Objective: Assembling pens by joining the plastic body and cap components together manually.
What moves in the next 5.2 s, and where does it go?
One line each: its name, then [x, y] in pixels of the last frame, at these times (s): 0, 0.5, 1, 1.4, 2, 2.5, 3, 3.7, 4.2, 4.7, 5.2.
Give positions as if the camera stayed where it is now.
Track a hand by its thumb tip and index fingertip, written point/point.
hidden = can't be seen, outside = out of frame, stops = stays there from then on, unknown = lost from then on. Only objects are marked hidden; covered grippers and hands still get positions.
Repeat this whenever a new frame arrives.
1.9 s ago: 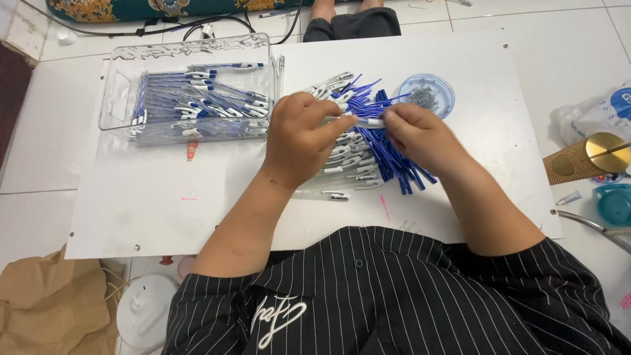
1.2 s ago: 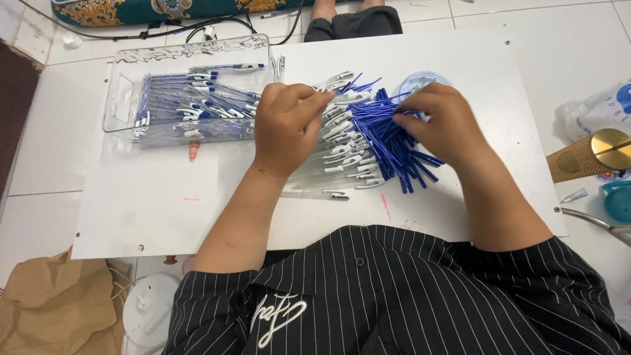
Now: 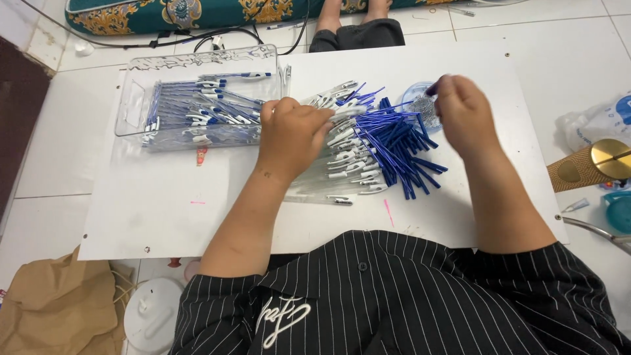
clear pen barrel with white clip: hidden hidden hidden [239, 92] [348, 125] [355, 127] [311, 103] [326, 118] [332, 124] [336, 128] [328, 121]
dark blue pen inner tube: hidden hidden hidden hidden [370, 122] [381, 124] [440, 87] [422, 94] [423, 118] hidden hidden
left hand: [327, 125]/[332, 116] [326, 136]/[328, 119] [240, 117]/[235, 91] [256, 104]/[259, 98] [335, 130]/[360, 105] [349, 126]/[358, 125] [307, 104]/[311, 100] [340, 122]/[339, 116] [337, 126]/[341, 121] [342, 127]/[347, 123] [329, 118]/[337, 118]
right hand: [447, 76]/[429, 91] [462, 63]/[448, 80] [464, 67]/[448, 81] [432, 95]/[436, 94] [392, 121]/[383, 114] [402, 117]/[400, 123] [466, 71]/[457, 86] [446, 79]/[443, 87] [432, 109]/[431, 107] [410, 111]/[408, 107] [430, 115]/[422, 105]

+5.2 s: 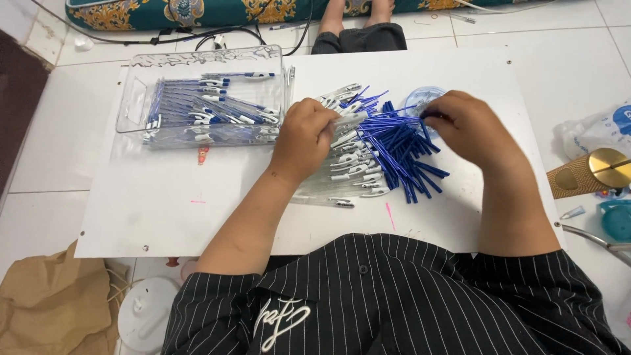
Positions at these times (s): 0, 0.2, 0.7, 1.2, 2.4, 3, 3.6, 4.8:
clear pen barrel with white clip: [329, 123] [340, 130] [348, 140] [336, 131] [310, 244] [310, 244] [310, 244] [322, 221]
clear pen barrel with white clip: hidden hidden hidden hidden hidden hidden [245, 100] [271, 104]
left hand: [331, 120]/[339, 121] [340, 128]/[348, 124] [354, 126]/[368, 129] [327, 124]/[344, 114] [262, 86]/[251, 114] [268, 85]/[253, 117] [271, 83]/[259, 112] [305, 96]/[282, 101]
right hand: [431, 120]/[424, 110] [406, 131]/[402, 118] [381, 125]/[376, 160] [402, 112]/[396, 127] [434, 108]/[438, 103] [421, 111]/[429, 107] [383, 134]/[381, 120] [338, 221]/[334, 216]

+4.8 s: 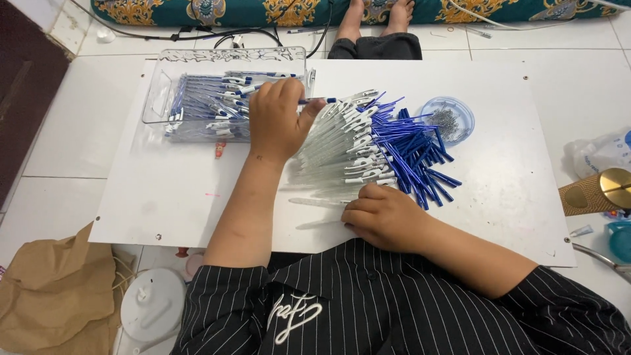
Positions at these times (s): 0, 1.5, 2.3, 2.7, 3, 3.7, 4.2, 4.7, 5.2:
clear pen barrel with white clip: [333, 222] [339, 209] stops
clear pen barrel with white clip: [291, 103] [380, 134] [367, 113] [374, 113] [379, 124] [376, 140] [355, 113] [360, 116] [352, 119]
dark blue pen inner tube: [317, 101] [383, 141] [420, 129] hidden hidden hidden hidden hidden hidden
left hand: [325, 96]/[301, 101] [367, 140]/[374, 133] [347, 123]/[355, 113] [355, 123]/[362, 119] [365, 128]/[375, 132] [380, 142]/[383, 151] [344, 110]/[355, 116] [365, 124]/[369, 101] [348, 121]/[352, 117]
right hand: [348, 223]/[345, 217] [401, 144]/[396, 143] [435, 137]/[428, 122] [423, 125]/[421, 110] [403, 132]/[382, 138] [400, 134]/[382, 152] [406, 140]/[400, 128] [416, 129]/[410, 123] [430, 121]/[425, 115]

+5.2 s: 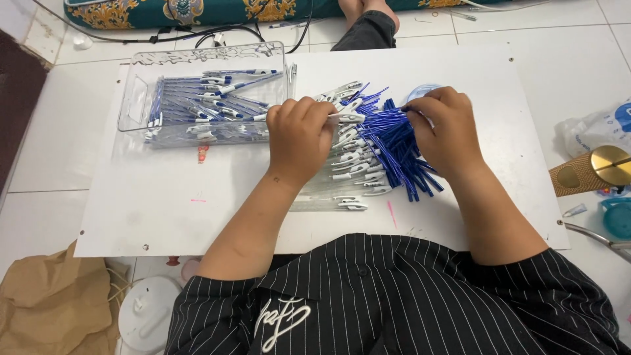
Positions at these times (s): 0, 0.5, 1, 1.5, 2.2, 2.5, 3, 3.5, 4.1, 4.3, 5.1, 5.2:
clear pen barrel with white clip: [320, 116] [349, 136] [345, 129] [320, 135] [312, 199] [312, 199] [315, 223] [327, 209] [334, 214] stops
clear pen barrel with white clip: hidden hidden hidden hidden hidden hidden [237, 95] [260, 98] [307, 112] [331, 130] [345, 133] [347, 131]
dark blue pen inner tube: hidden hidden hidden hidden hidden hidden hidden [283, 94] [333, 112] [355, 134] [370, 134] [373, 131]
left hand: [330, 117]/[334, 113] [356, 137]/[362, 132] [366, 139]/[359, 113] [340, 132]/[334, 129] [277, 95]/[251, 135] [275, 84]/[258, 115] [285, 84]/[259, 95] [293, 89]/[284, 82] [333, 113]/[331, 102] [351, 129]/[359, 125] [346, 130]/[350, 125] [347, 130]/[352, 125]
right hand: [413, 112]/[407, 106] [371, 144]/[366, 132] [408, 109]/[406, 104] [446, 99]/[446, 97] [435, 99]/[445, 106] [376, 146]/[365, 139] [322, 224]/[323, 216] [336, 197]/[339, 195] [355, 170]/[349, 164] [378, 138]/[376, 129] [388, 129]/[385, 134] [395, 125]/[390, 134]

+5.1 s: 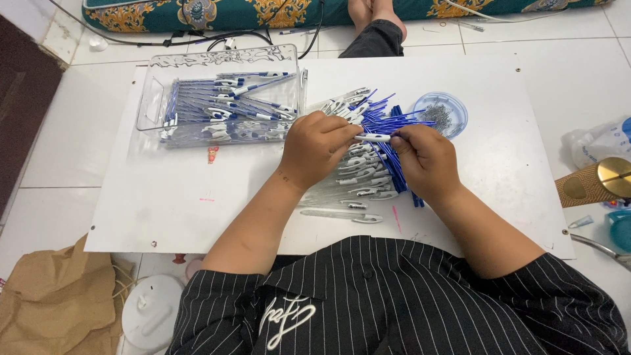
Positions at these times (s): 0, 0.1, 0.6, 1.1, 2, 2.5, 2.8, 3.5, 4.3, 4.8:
clear pen barrel with white clip: [353, 137] [355, 135] [325, 112] [330, 115] [353, 133] [329, 111] [322, 101] [343, 126] [327, 123] hidden
dark blue pen inner tube: [378, 138] [381, 135] [427, 93] [409, 124] hidden hidden hidden hidden hidden hidden
left hand: [354, 134]/[359, 129] [356, 134]/[360, 129] [330, 116]/[337, 105] [334, 119]/[340, 109] [348, 124]/[362, 130] [317, 105]/[336, 104] [307, 98]/[324, 89] [336, 119]/[356, 120] [327, 135]/[339, 121] [321, 113]/[310, 106]
right hand: [396, 133]/[393, 139] [403, 130]/[397, 139] [454, 97]/[446, 92] [418, 129]/[410, 120] [394, 133]/[377, 132] [397, 130]/[391, 125] [421, 109]/[414, 106] [406, 127]/[388, 125] [438, 106]/[445, 99] [433, 112]/[448, 98]

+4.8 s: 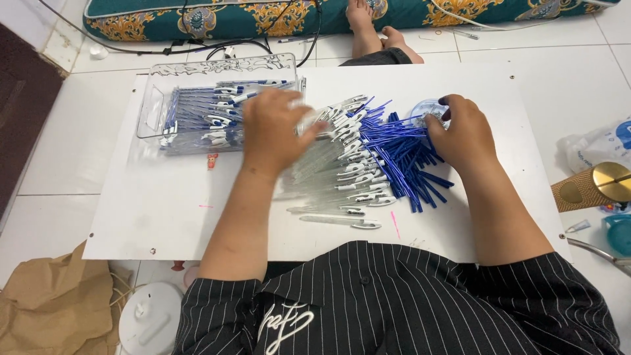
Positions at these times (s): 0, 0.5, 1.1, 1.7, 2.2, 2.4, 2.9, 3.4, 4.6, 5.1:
clear pen barrel with white clip: hidden hidden [245, 112] [353, 151] [367, 144] [365, 145] [324, 113] [337, 122] [328, 116] [342, 123]
dark blue pen inner tube: hidden hidden hidden [378, 158] [394, 143] [392, 144] [427, 114] hidden hidden hidden
left hand: [321, 118]/[311, 112] [279, 96]/[264, 128] [271, 87]/[256, 117] [375, 148]/[381, 122] [363, 145]/[376, 136] [357, 144]/[374, 137] [314, 117]/[330, 109] [333, 122]/[351, 113] [326, 113]/[343, 112] [339, 122]/[358, 125]
right hand: [432, 118]/[447, 104] [429, 115]/[438, 120] [449, 96]/[463, 92] [377, 161]/[375, 150] [414, 136]/[410, 142] [416, 135]/[409, 145] [453, 100]/[443, 112] [415, 115]/[409, 105] [397, 137]/[396, 129] [396, 132]/[393, 128]

